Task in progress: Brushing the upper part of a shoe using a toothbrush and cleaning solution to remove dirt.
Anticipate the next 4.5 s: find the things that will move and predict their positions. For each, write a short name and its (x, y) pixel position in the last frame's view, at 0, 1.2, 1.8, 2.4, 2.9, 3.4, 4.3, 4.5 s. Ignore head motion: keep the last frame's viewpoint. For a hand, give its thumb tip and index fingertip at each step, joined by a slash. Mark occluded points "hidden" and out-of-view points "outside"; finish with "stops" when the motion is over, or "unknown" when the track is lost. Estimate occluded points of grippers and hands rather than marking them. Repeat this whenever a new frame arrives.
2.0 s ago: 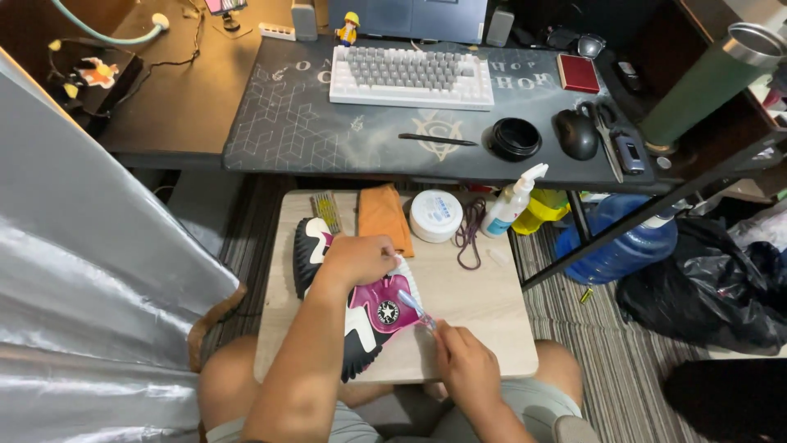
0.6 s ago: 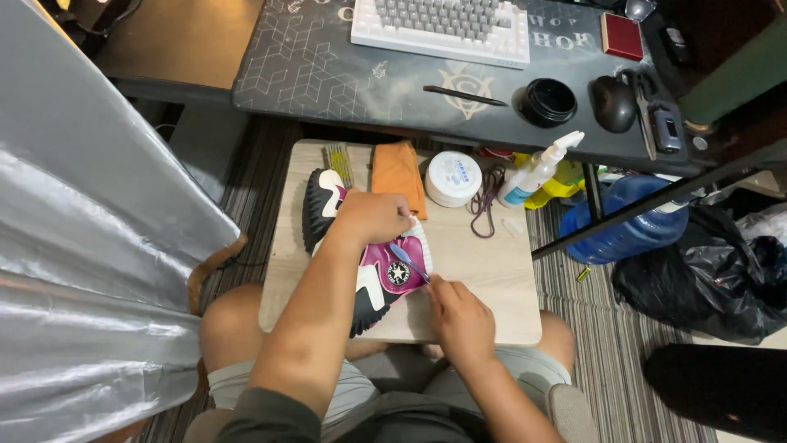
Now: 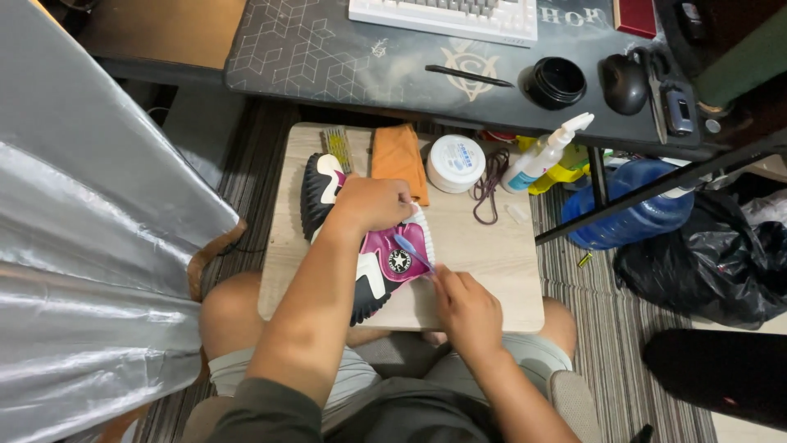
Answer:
blue toothbrush: (429, 267) (445, 280) (444, 282) (443, 283) (442, 274) (432, 263) (439, 271) (426, 258)
right hand: (434, 282)/(439, 268) (445, 290)/(449, 284) (444, 293)/(450, 285) (448, 302)/(451, 288) (445, 287)/(452, 283) (437, 276)/(441, 269) (443, 286)/(450, 280) (429, 271)/(435, 264)

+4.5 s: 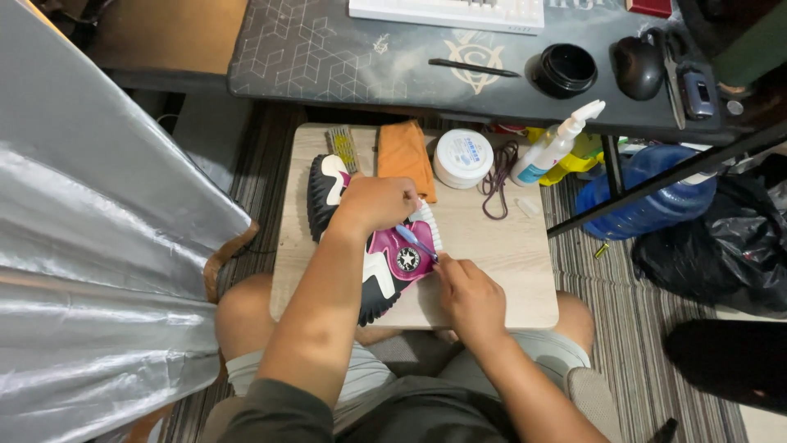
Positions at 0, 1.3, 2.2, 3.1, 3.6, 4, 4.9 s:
blue toothbrush: (433, 255) (461, 266) (448, 253) (442, 259) (466, 291) (448, 247) (465, 280)
right hand: (437, 268)/(443, 261) (467, 279)/(472, 271) (454, 267)/(460, 262) (449, 270)/(452, 262) (471, 302)/(474, 294) (451, 259)/(455, 253) (471, 289)/(474, 285)

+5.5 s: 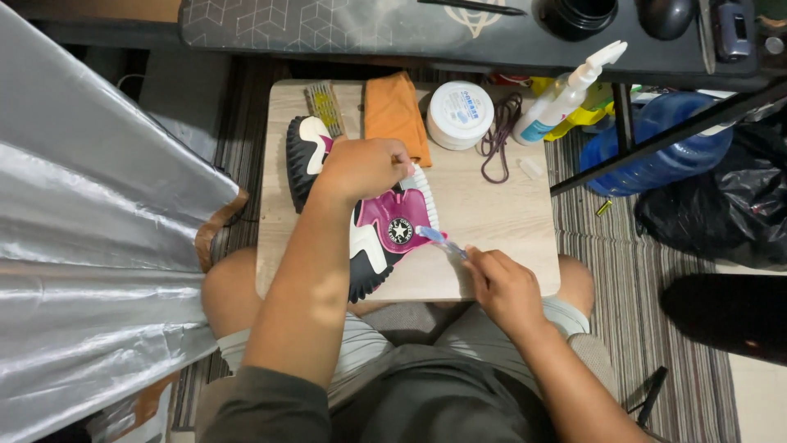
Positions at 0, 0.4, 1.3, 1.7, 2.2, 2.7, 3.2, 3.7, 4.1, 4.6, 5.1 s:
blue toothbrush: (459, 252) (436, 212) (442, 213) (462, 237) (461, 218) (457, 235) (460, 236) (461, 231) (448, 240) (459, 238) (460, 241)
right hand: (466, 263)/(471, 258) (446, 226)/(452, 221) (451, 227)/(454, 220) (466, 245)/(468, 239) (466, 223)/(464, 214) (463, 237)/(460, 227) (465, 238)/(458, 229) (471, 241)/(460, 228) (454, 243)/(445, 236) (465, 250)/(459, 235) (462, 243)/(460, 238)

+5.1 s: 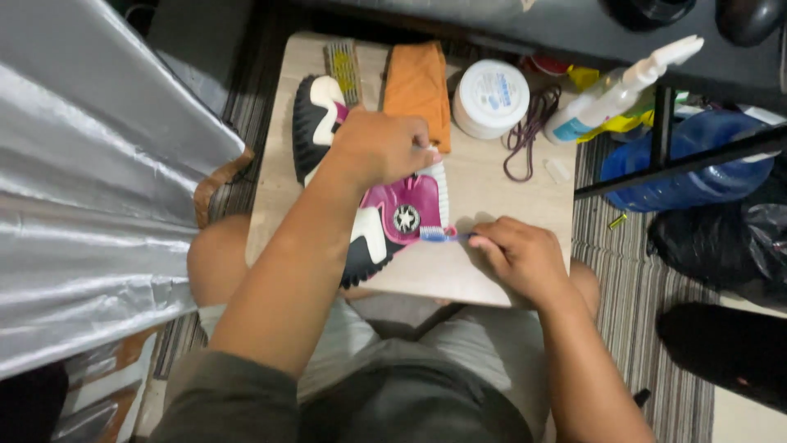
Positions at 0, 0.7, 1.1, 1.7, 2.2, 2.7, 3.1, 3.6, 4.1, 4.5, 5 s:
blue toothbrush: (467, 237) (475, 234) (475, 221) (468, 232) (463, 244) (473, 220) (466, 237) (474, 236) (474, 237) (470, 241) (475, 209)
right hand: (470, 240)/(468, 234) (476, 232)/(481, 231) (473, 224)/(481, 222) (466, 239)/(477, 233) (458, 247)/(467, 240) (473, 229)/(483, 218) (461, 241)/(469, 235) (471, 238)/(483, 232) (470, 240)/(482, 233) (465, 245)/(473, 237) (475, 217)/(491, 214)

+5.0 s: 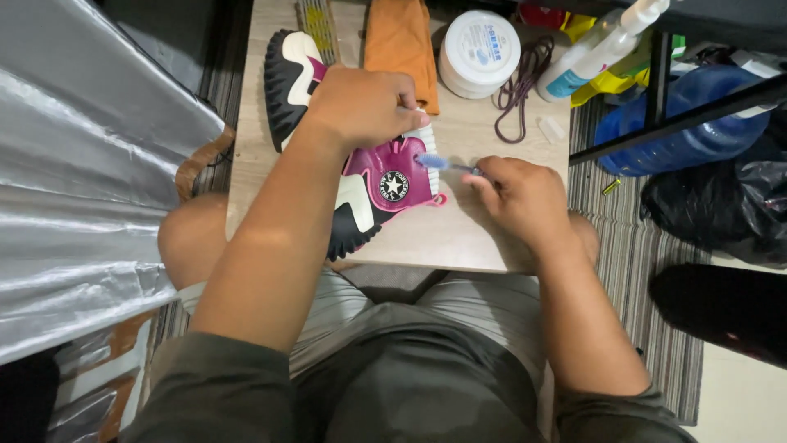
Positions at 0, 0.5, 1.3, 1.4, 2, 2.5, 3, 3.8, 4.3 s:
blue toothbrush: (467, 170) (457, 191) (465, 153) (453, 174) (449, 175) (511, 159) (505, 179) stops
white spray bottle: (594, 55) (594, 55) (594, 55) (594, 55) (594, 55) (594, 55) (594, 55) (599, 49) (548, 212)
right hand: (467, 180)/(484, 177) (450, 202)/(473, 197) (465, 171)/(494, 167) (454, 186)/(485, 179) (447, 188)/(477, 180) (523, 173)/(514, 150) (533, 207)/(511, 172) (582, 34)/outside (548, 180)/(537, 130)

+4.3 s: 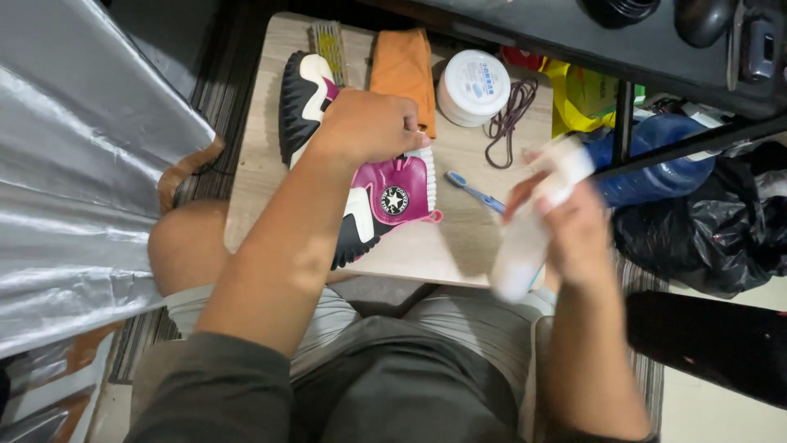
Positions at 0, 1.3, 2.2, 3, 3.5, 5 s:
blue toothbrush: (492, 202) (492, 202) (492, 202) (482, 213) (455, 202) (454, 202)
white spray bottle: (534, 230) (445, 275) (573, 90) stops
right hand: (536, 200)/(525, 157) (433, 234)/(430, 241) (596, 64)/(631, 47) (489, 226)/(481, 205) (454, 209)/(475, 201) (452, 211)/(477, 197)

